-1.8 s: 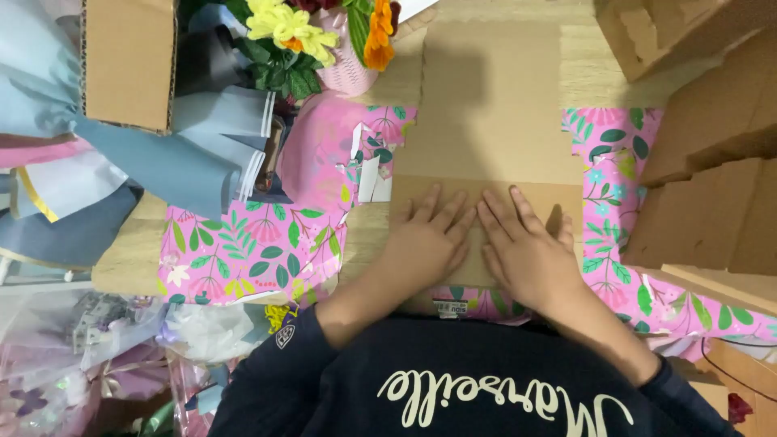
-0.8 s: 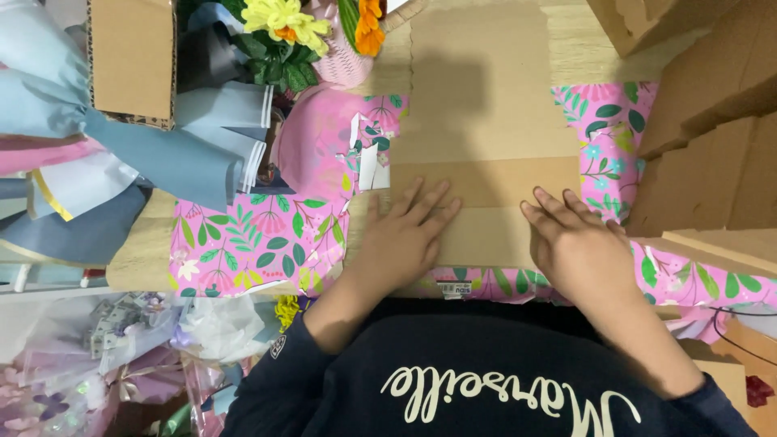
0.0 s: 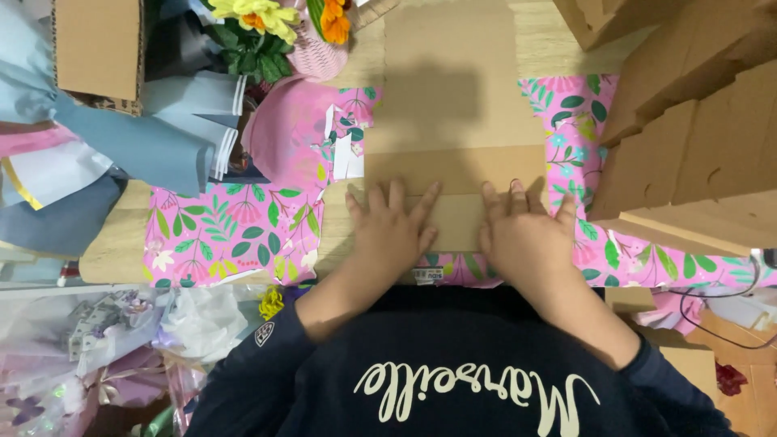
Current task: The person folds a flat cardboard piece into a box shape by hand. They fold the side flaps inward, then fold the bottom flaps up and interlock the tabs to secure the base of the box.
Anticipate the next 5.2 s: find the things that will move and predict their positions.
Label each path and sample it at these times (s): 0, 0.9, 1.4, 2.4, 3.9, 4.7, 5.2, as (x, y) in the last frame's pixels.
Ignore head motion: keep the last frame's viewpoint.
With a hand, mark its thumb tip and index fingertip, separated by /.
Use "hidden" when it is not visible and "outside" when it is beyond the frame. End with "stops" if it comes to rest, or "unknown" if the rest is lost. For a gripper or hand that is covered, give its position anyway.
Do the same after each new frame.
flat brown cardboard box blank: (454, 126) (462, 126) (459, 125) (447, 145) (451, 160) (452, 155) (454, 144)
left hand: (434, 230)/(436, 185) (396, 213)/(396, 193) (452, 220)/(451, 193) (379, 218)/(342, 176) (364, 247)/(359, 252) (385, 252)/(386, 227) (386, 233)/(372, 204)
right hand: (486, 223)/(486, 192) (512, 229)/(502, 196) (477, 227)/(472, 190) (502, 240)/(500, 203) (514, 260)/(535, 235) (500, 258)/(502, 239) (523, 218)/(555, 193)

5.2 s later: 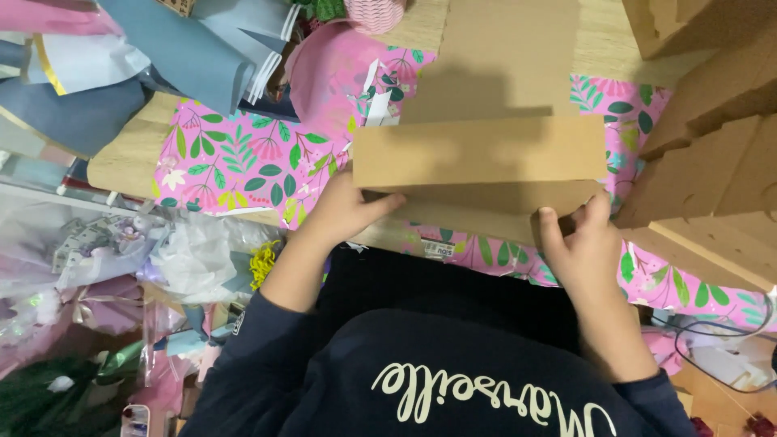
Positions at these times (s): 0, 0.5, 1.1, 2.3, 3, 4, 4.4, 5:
flat brown cardboard box blank: (495, 121) (496, 120) (495, 118) (486, 123) (480, 127) (490, 134) (496, 144) (498, 142)
left hand: (407, 197)/(398, 166) (415, 160)/(372, 108) (419, 166)/(443, 144) (449, 198)/(455, 169) (413, 235)/(428, 207) (428, 233)/(439, 197) (430, 251)/(448, 231) (412, 209)/(389, 150)
right hand: (545, 214)/(584, 195) (541, 200)/(587, 147) (529, 202)/(535, 173) (455, 260)/(448, 212) (508, 248)/(486, 220) (535, 263)/(531, 229) (530, 274)/(567, 224) (534, 267)/(566, 220)

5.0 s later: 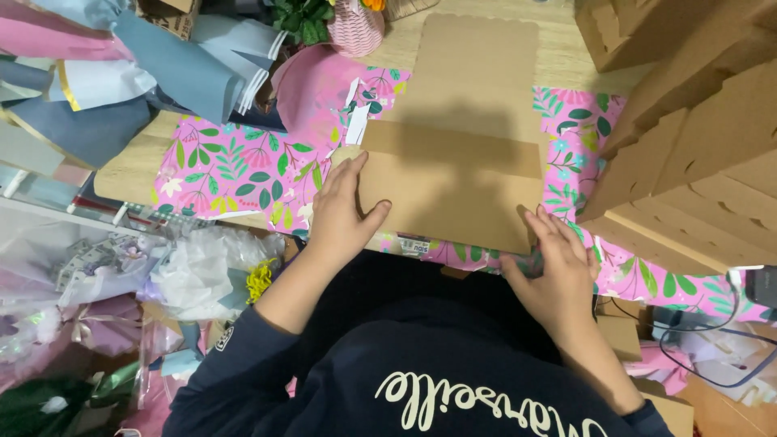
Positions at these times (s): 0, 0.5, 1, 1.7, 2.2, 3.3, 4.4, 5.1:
flat brown cardboard box blank: (461, 141) (456, 141) (446, 159) (446, 154) (440, 168) (450, 176) (459, 151) (449, 130)
left hand: (387, 205)/(364, 151) (366, 192)/(368, 196) (350, 213)/(369, 186) (353, 205)/(367, 194) (343, 210)/(354, 196) (369, 212)/(381, 197) (389, 201)/(384, 187) (394, 182)/(356, 145)
right hand: (504, 259)/(529, 212) (532, 244)/(543, 243) (516, 247)/(515, 243) (509, 240)/(498, 217) (496, 251)/(506, 218) (505, 216)/(488, 210) (507, 219)/(510, 222) (500, 186)/(529, 140)

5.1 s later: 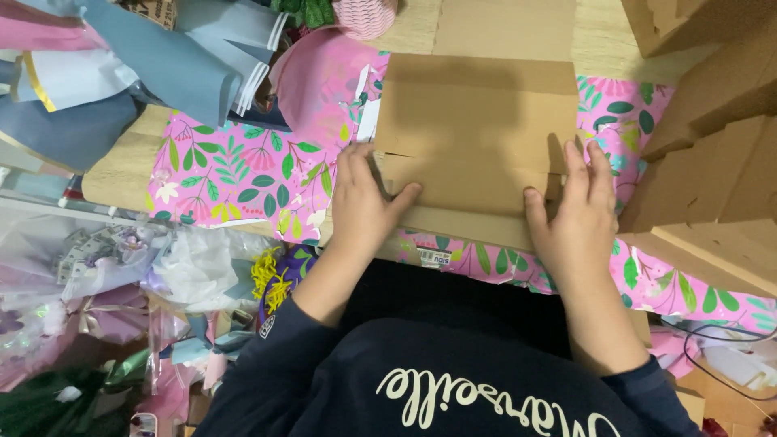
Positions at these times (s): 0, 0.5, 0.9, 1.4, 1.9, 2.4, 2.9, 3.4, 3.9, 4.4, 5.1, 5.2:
flat brown cardboard box blank: (478, 131) (479, 123) (480, 124) (475, 129) (471, 135) (469, 138) (470, 145) (512, 57) (520, 101) (489, 133) (482, 125) (474, 124)
left hand: (415, 188)/(372, 147) (428, 199)/(440, 182) (464, 243)/(477, 200) (425, 234)/(449, 203) (379, 225)/(394, 205) (404, 231)/(401, 214) (428, 212)/(413, 216) (364, 107)/(378, 95) (435, 181)/(425, 166) (418, 170)/(391, 128) (423, 181)/(413, 178) (423, 216)/(415, 191)
right hand: (534, 193)/(571, 144) (462, 243)/(477, 183) (460, 248)/(473, 184) (481, 261)/(470, 211) (507, 270)/(503, 220) (497, 262)/(490, 228) (560, 251)/(550, 217) (538, 211)/(532, 161) (564, 162)/(638, 120) (542, 158)/(608, 99) (551, 207)/(548, 209) (531, 237)/(533, 232)

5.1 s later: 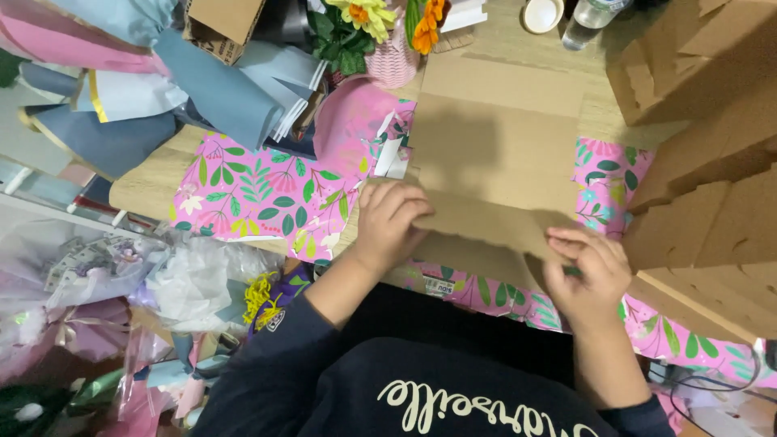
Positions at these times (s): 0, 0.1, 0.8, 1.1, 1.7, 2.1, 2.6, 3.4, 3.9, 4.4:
flat brown cardboard box blank: (493, 170) (486, 168) (505, 168) (504, 173) (509, 182) (509, 174) (501, 174) (497, 182) (499, 180) (484, 179)
left hand: (437, 214)/(429, 210) (434, 246)/(430, 222) (459, 253)/(460, 246) (462, 260)/(459, 259) (466, 247)/(471, 234) (480, 261)/(482, 213) (473, 280)/(495, 243) (446, 279)/(458, 229) (443, 264)/(445, 228) (456, 274)/(455, 272)
right hand: (550, 246)/(548, 248) (532, 273)/(533, 268) (513, 274)/(512, 261) (504, 276)/(507, 263) (513, 255)/(502, 241) (489, 269)/(504, 220) (496, 272)/(512, 214) (495, 308)/(510, 252) (500, 292)/(518, 250) (506, 283)/(512, 270)

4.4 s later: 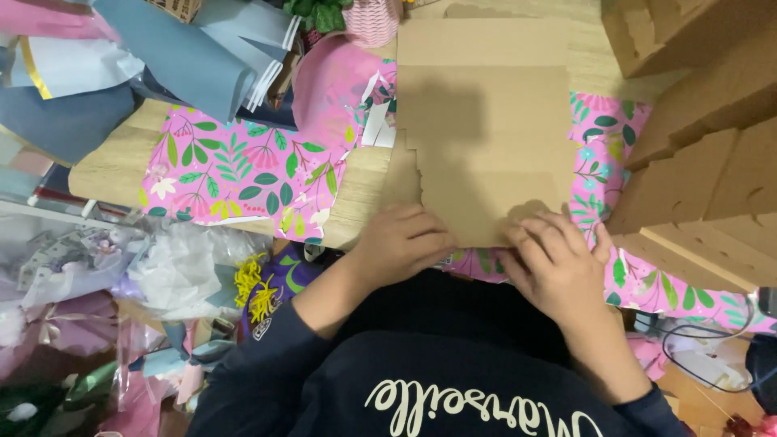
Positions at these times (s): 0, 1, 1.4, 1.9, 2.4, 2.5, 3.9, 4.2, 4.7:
flat brown cardboard box blank: (481, 140) (455, 176) (433, 184) (437, 178) (440, 173) (441, 172) (436, 171) stops
left hand: (456, 243)/(455, 241) (304, 173)/(322, 163) (268, 221)/(286, 204) (365, 226)/(350, 201) (479, 254)/(492, 227) (479, 251)/(492, 225) (469, 218)/(477, 198) (471, 221)/(472, 227) (479, 265)/(498, 227)
right hand: (505, 249)/(512, 235) (563, 253)/(555, 246) (539, 273)/(539, 237) (539, 263)/(543, 238) (537, 254)/(539, 245) (538, 243)/(539, 232) (524, 230)/(532, 218) (520, 231)/(527, 219) (478, 275)/(504, 227)

